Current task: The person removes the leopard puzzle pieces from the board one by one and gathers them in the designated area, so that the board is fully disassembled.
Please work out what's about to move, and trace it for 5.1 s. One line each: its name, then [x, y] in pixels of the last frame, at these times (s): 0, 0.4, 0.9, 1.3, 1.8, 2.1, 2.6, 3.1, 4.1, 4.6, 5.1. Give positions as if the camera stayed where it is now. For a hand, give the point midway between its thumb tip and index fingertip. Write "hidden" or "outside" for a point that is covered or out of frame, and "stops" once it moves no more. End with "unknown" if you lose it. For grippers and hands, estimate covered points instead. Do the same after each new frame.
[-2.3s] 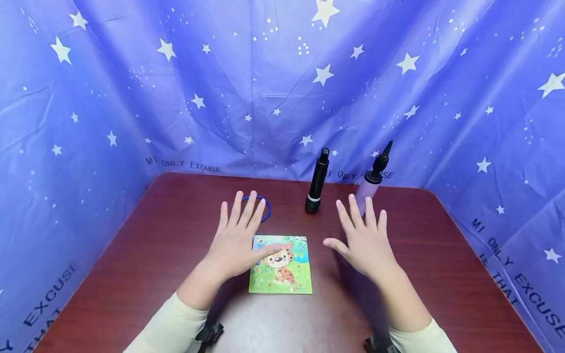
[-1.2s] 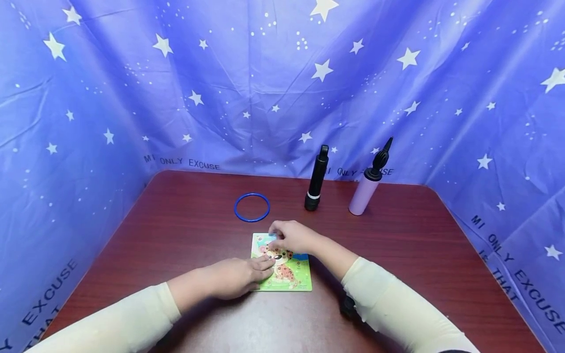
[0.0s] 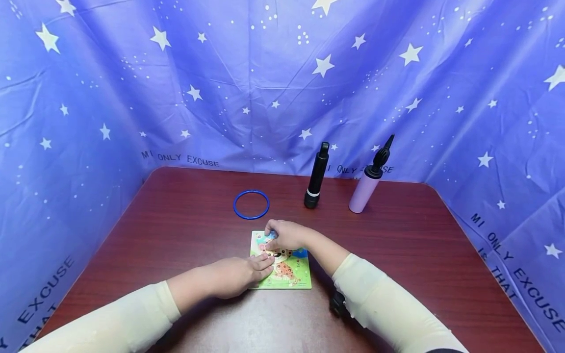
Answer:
top-left corner puzzle piece with leopard ear: [262, 240] [262, 240] [262, 240] [262, 240] [262, 240] [263, 239] [264, 238] [267, 236] [318, 239] stops
right hand: [269, 244] [268, 243] [270, 243] [269, 241] [271, 238] [271, 239] [269, 236] [274, 233] [325, 234] [325, 235] [305, 224]

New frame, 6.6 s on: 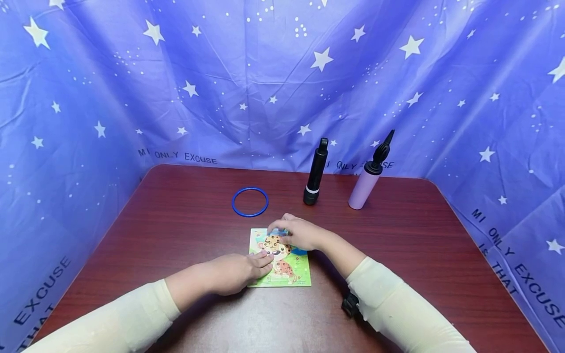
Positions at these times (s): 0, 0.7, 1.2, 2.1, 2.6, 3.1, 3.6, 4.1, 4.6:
puzzle piece with spotted leopard forehead: [278, 238] [279, 237] [292, 227] [316, 230] [338, 235] stops
right hand: [277, 238] [282, 235] [297, 223] [322, 227] [344, 233] [347, 234] [347, 233] [307, 226] [293, 241]

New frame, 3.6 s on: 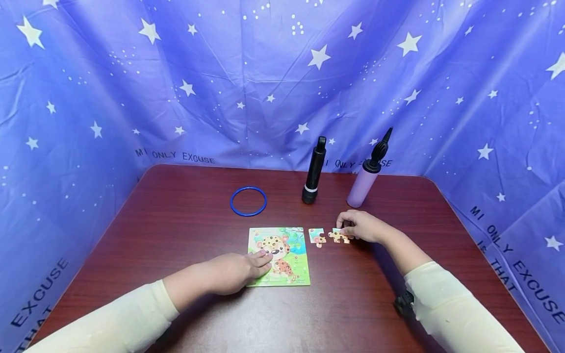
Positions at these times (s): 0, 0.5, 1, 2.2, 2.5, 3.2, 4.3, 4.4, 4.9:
green and blue corner puzzle piece: [296, 237] [296, 237] [296, 237] [297, 233] [309, 228] [342, 224] [364, 236] stops
right hand: [346, 232] [306, 225] [292, 240] [297, 233] [309, 224] [345, 221] [367, 233] stops

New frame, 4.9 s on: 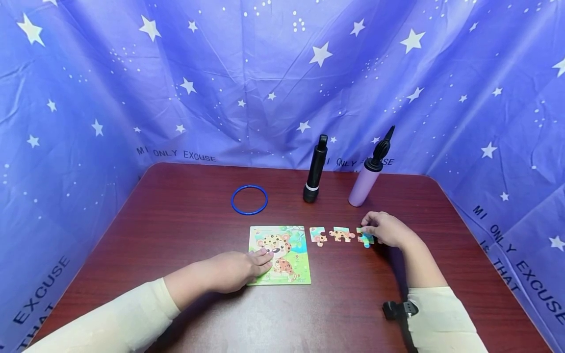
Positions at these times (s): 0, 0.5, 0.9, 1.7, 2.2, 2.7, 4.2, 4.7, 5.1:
edge puzzle piece with purple flower: hidden hidden hidden [258, 253] [259, 252] [260, 250] [317, 243] [321, 254] [322, 255]
left hand: [267, 272] [268, 272] [265, 271] [262, 282] stops
right hand: [367, 229] [315, 230] [278, 244] [273, 249] [272, 248] [271, 248] [329, 240] [334, 250] [334, 250]

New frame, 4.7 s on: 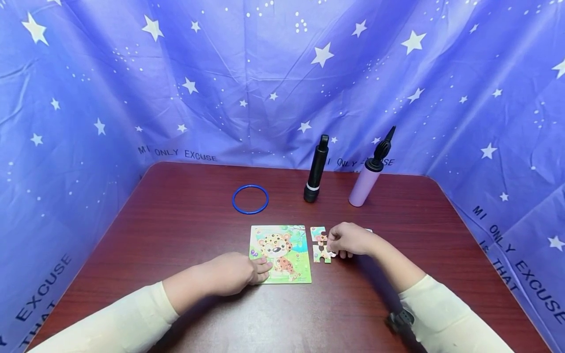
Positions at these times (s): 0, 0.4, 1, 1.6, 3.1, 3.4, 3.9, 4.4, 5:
puzzle piece with leopard nose: [280, 252] [280, 252] [280, 252] [280, 252] [278, 246] [287, 240] [316, 236] [341, 251] [348, 254]
right hand: [335, 250] [334, 249] [330, 244] [284, 252] [284, 243] [293, 234] [323, 226] [347, 239] [353, 247]

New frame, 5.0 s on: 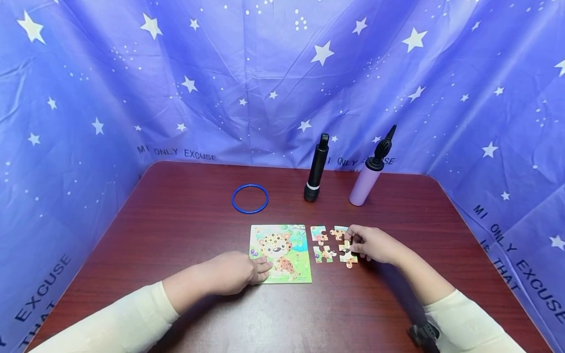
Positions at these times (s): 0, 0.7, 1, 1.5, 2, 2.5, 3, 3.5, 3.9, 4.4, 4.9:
green grass edge puzzle piece: [298, 252] [298, 252] [298, 252] [298, 252] [298, 252] [298, 250] [320, 246] [353, 248] [371, 256] stops
right hand: [354, 246] [347, 239] [315, 239] [293, 255] [293, 255] [298, 248] [322, 238] [355, 240] [373, 250] stops

